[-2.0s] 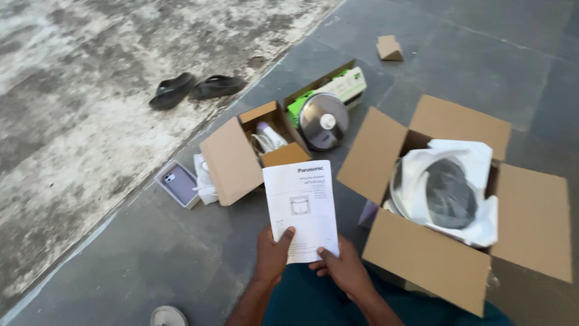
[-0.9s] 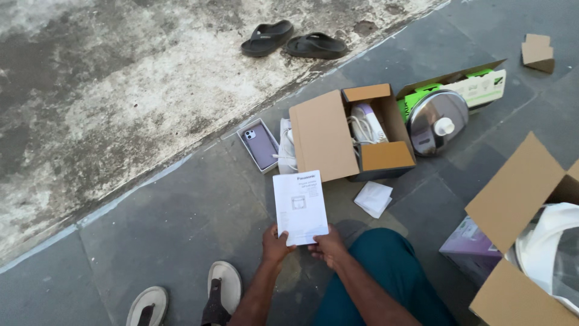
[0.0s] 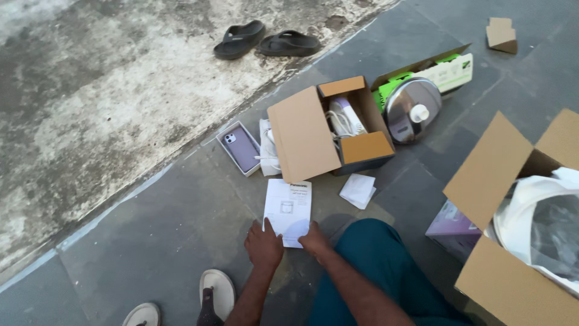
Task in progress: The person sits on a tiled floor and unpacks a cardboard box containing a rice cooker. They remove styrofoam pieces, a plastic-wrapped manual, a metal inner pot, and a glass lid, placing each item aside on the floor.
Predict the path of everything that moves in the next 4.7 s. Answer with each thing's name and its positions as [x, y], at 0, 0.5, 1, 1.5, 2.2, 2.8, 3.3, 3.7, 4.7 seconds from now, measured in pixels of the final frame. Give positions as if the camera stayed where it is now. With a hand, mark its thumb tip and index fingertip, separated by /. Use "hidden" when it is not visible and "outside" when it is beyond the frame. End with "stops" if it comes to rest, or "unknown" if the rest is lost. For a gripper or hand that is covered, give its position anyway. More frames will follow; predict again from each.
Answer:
white styrofoam corner piece: [566, 177] [566, 177] [566, 177] [566, 177] [566, 177] [570, 206] outside [553, 210] [510, 259]
left hand: [281, 236]/[265, 217] [295, 255]/[290, 223] [298, 259]/[286, 225] [349, 228]/[344, 209] [567, 304]/[569, 279] [562, 302]/[548, 277] [560, 298]/[552, 266] outside/[576, 200] [575, 266]/outside
right hand: [298, 237]/[305, 223] [292, 243]/[295, 232] [288, 239]/[293, 219] [375, 247]/[373, 231] outside outside outside outside outside

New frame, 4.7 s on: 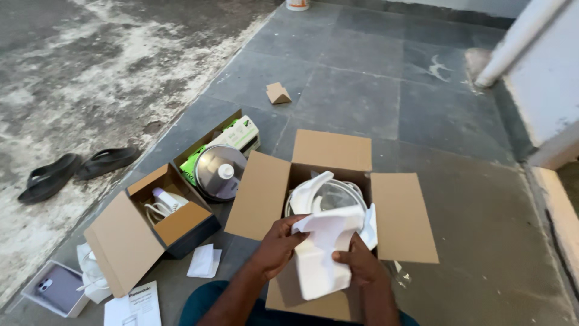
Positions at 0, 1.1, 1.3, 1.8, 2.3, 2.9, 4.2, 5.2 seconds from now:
white styrofoam corner piece: [326, 246] [331, 282] [331, 283] [330, 284] [364, 275] [384, 262] [434, 307] [439, 309]
left hand: [307, 235]/[314, 220] [296, 287]/[312, 278] [300, 293]/[316, 285] [308, 299]/[300, 255] [337, 324]/[324, 269] [314, 286]/[320, 254] [314, 280]/[316, 256] [364, 278]/[363, 259]
right hand: [332, 255]/[331, 224] [326, 321]/[356, 285] [326, 320]/[347, 287] [330, 311]/[333, 290] outside/[366, 294] [371, 300]/[389, 278] [422, 323]/[452, 316] [401, 273]/[407, 259]

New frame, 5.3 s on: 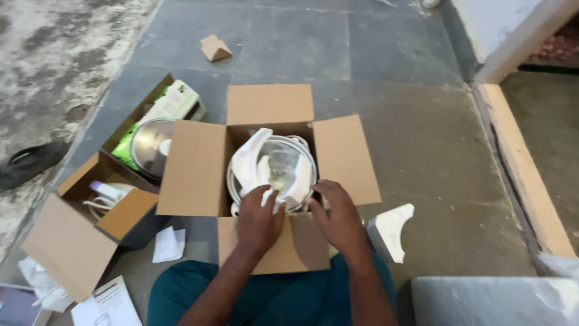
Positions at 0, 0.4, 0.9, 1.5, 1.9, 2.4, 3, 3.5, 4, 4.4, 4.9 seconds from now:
white styrofoam corner piece: [300, 184] [293, 188] [292, 177] [294, 171] [304, 178] [296, 176] [389, 158] [432, 220] [422, 220] [398, 218] [398, 218]
left hand: [282, 207]/[276, 192] [259, 201]/[255, 195] [264, 202]/[254, 187] [286, 204]/[270, 186] [295, 198]/[289, 189] [285, 187]/[281, 188] [351, 213]/[349, 199] [400, 245]/[395, 232] [406, 234]/[406, 221] [374, 212]/[372, 197] [253, 194]/[248, 182]
right hand: [310, 201]/[315, 186] [293, 207]/[291, 191] [297, 195]/[300, 185] [306, 178]/[317, 153] [306, 173]/[305, 162] [300, 173]/[300, 166] [404, 165]/[403, 153] [442, 224]/[444, 218] [432, 212]/[442, 209] [413, 196]/[429, 182] [272, 196]/[274, 186]

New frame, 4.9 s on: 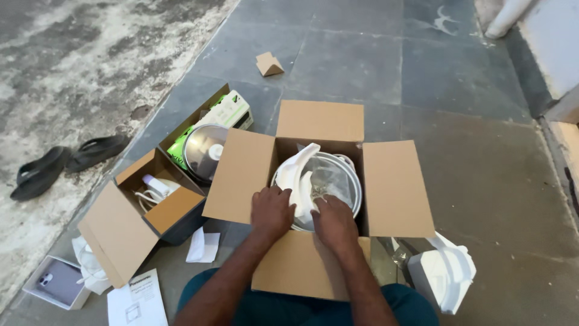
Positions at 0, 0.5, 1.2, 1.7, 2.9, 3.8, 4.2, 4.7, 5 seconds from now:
white styrofoam corner piece: [291, 171] [291, 172] [277, 157] [283, 153] [307, 154] [295, 152] [328, 154] [312, 155] [297, 156]
white styrofoam corner piece: [307, 195] [305, 194] [309, 191] [308, 174] [330, 174] [326, 191] [353, 198] [342, 188] [332, 185]
left hand: [293, 207]/[288, 194] [299, 211]/[291, 203] [296, 193]/[276, 174] [286, 186]/[280, 175] [324, 202]/[310, 185] [310, 190]/[306, 186] [340, 196]/[333, 189] [333, 200]/[324, 190] [318, 199]/[315, 190]
right hand: [311, 212]/[314, 202] [304, 218]/[307, 213] [319, 199]/[319, 190] [323, 197]/[330, 179] [328, 194]/[325, 188] [432, 186]/[430, 185] [457, 196]/[461, 191] [357, 206]/[361, 182] [341, 227]/[346, 183]

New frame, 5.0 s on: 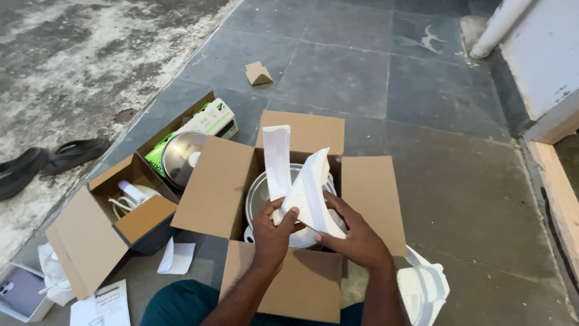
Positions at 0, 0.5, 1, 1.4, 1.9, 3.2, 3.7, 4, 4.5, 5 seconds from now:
white styrofoam corner piece: [278, 165] [283, 165] [284, 176] [292, 177] [292, 178] [289, 180] [294, 180] [329, 192] [428, 244] [427, 246]
white styrofoam corner piece: [312, 195] [316, 234] [316, 209] [321, 210] [320, 210] [317, 210] [317, 210] [382, 205] [454, 277] [450, 273]
left hand: [295, 209]/[293, 200] [300, 218]/[294, 199] [311, 222]/[306, 212] [321, 227]/[310, 212] [321, 226]/[308, 213] [319, 226]/[308, 214] [318, 227]/[310, 216] [342, 248]/[339, 236] [412, 294]/[413, 291] [409, 294]/[410, 291]
right hand: [316, 238]/[323, 193] [348, 256]/[337, 232] [329, 207]/[343, 170] [340, 201]/[343, 171] [337, 215]/[340, 172] [327, 217]/[334, 172] [332, 220]/[335, 176] [402, 211]/[413, 192] [469, 285]/[478, 290] [463, 287]/[467, 287]

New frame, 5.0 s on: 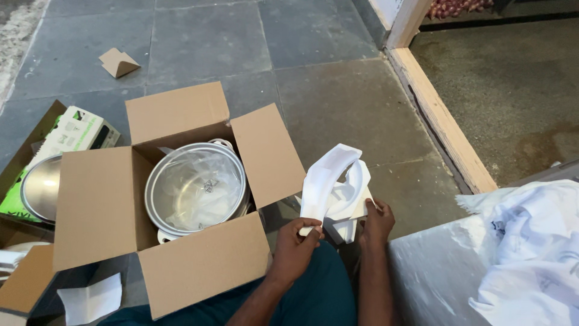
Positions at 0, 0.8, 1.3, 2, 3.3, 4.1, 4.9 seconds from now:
white styrofoam corner piece: [322, 181] [290, 235] [290, 252] outside [352, 205] [232, 234] [232, 234]
left hand: [318, 229]/[321, 225] [284, 253]/[297, 241] [294, 251]/[298, 244] [214, 245]/[240, 227] [353, 225]/[339, 220] [191, 228]/[185, 231] [188, 235]/[175, 227]
right hand: [368, 201]/[372, 200] [317, 235]/[319, 208] [321, 235]/[322, 221] [276, 295]/[284, 267] [349, 219]/[362, 214] [251, 203]/[252, 194] [223, 154]/[220, 159]

